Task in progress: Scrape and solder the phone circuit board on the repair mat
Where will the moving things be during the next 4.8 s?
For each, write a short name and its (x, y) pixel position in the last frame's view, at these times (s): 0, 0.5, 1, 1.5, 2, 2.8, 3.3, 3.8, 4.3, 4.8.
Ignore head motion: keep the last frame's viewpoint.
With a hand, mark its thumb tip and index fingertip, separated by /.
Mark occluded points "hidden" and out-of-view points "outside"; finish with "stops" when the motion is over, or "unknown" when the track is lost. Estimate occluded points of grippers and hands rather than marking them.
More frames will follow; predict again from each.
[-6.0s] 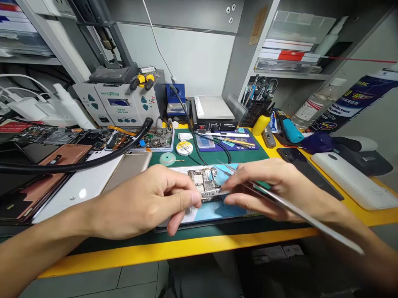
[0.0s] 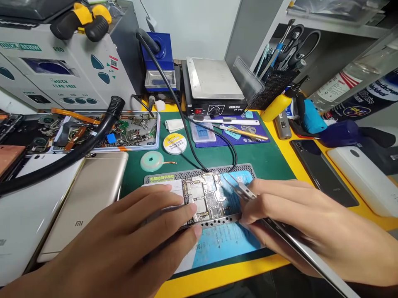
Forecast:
long metal tweezers: (289, 238) (288, 237) hidden (280, 286) (244, 265) (245, 264) (246, 264) (245, 264) (245, 262) (255, 271)
left hand: (171, 248)/(196, 238) (174, 272)/(201, 248) (173, 236)/(200, 239) (170, 243)/(203, 237) (168, 239)/(200, 237) (168, 236)/(201, 235) (204, 268)/(214, 241) (170, 236)/(202, 236) (167, 236)/(203, 234) (167, 239)/(201, 235)
right hand: (246, 214)/(250, 234) (248, 214)/(248, 232) (290, 232)/(258, 222) (248, 253)/(246, 285) (159, 288)/(189, 257) (229, 252)/(231, 276) (236, 255)/(231, 275) (237, 253)/(231, 281) (237, 247)/(228, 276) (245, 260)/(252, 289)

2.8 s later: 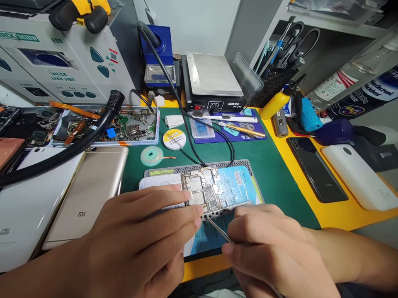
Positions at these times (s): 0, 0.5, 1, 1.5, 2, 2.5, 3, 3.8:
long metal tweezers: (239, 250) (241, 250) (240, 249) (240, 249) (249, 254) (252, 255) (252, 258) (263, 256)
left hand: (168, 226)/(199, 225) (201, 255)/(212, 230) (170, 226)/(200, 225) (167, 226)/(201, 224) (167, 229)/(199, 225) (167, 229)/(196, 232) (168, 229)/(196, 231) (167, 230)/(194, 228)
right hand: (226, 239)/(227, 261) (232, 240)/(227, 261) (232, 239)/(227, 265) (233, 234)/(224, 261) (240, 243)/(246, 270) (244, 231)/(235, 266) (239, 233)/(232, 258) (270, 243)/(250, 274)

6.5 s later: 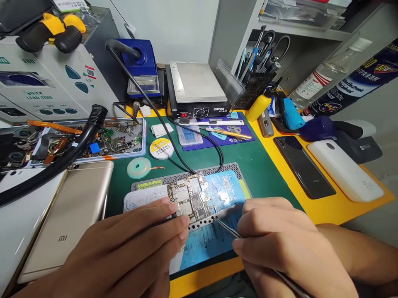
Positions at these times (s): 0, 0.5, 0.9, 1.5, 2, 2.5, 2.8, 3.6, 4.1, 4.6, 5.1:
long metal tweezers: (264, 262) (267, 256) (272, 255) (275, 258) (274, 258) (273, 258) (271, 258) (251, 260) (253, 252) (254, 253) (256, 251)
flat perforated metal tool: (210, 219) (210, 220) (209, 220) (210, 218) (210, 218) (210, 219) (210, 219) (204, 225) (198, 230) (196, 232) (196, 226)
left hand: (151, 242)/(185, 234) (154, 244)/(185, 239) (154, 246)/(184, 233) (190, 277)/(194, 240) (177, 263)/(190, 242) (197, 290)/(199, 246) (188, 276)/(192, 242) unknown
right hand: (243, 228)/(240, 266) (241, 235)/(245, 268) (209, 241)/(228, 262) (257, 236)/(258, 272) (250, 230)/(253, 265) (253, 227)/(248, 261) (251, 229)/(248, 261) (208, 243)/(207, 251) (223, 241)/(215, 243) (224, 236)/(215, 243) (232, 225)/(215, 242)

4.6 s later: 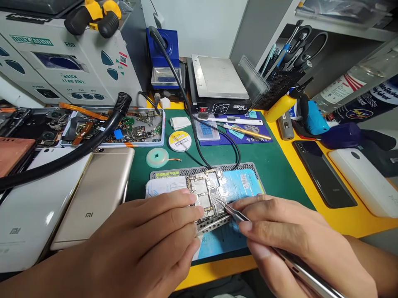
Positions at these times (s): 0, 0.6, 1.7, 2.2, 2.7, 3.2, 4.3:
phone circuit board: (207, 194) (207, 193) (207, 192) (208, 192) (208, 192) (208, 192) (214, 203)
long metal tweezers: (279, 252) (282, 251) (278, 263) (267, 267) (267, 269) (260, 269) (260, 142)
flat perforated metal tool: (214, 225) (213, 220) (218, 216) (218, 218) (219, 217) (218, 218) (213, 164)
left hand: (182, 228)/(195, 236) (173, 230)/(195, 231) (190, 225)/(196, 235) (194, 224)/(196, 238) (193, 223)/(197, 234) (191, 224)/(197, 236) (192, 202)/(191, 175)
right hand: (245, 232)/(236, 237) (252, 222)/(238, 236) (218, 244)/(221, 254) (243, 254)/(235, 257) (200, 264)/(207, 258) (234, 244)/(226, 262) (225, 147)/(217, 137)

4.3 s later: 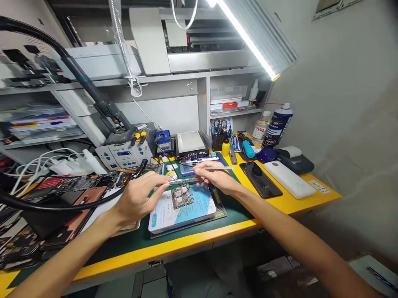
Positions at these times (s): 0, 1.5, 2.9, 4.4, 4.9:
long metal tweezers: (208, 167) (198, 162) (207, 164) (206, 158) (203, 165)
flat perforated metal tool: (183, 180) (194, 165) (198, 166) (195, 162) (192, 164)
right hand: (189, 172)/(188, 169) (199, 169)/(200, 161) (201, 167)/(202, 159) (197, 162)/(199, 153) (194, 166)/(194, 157)

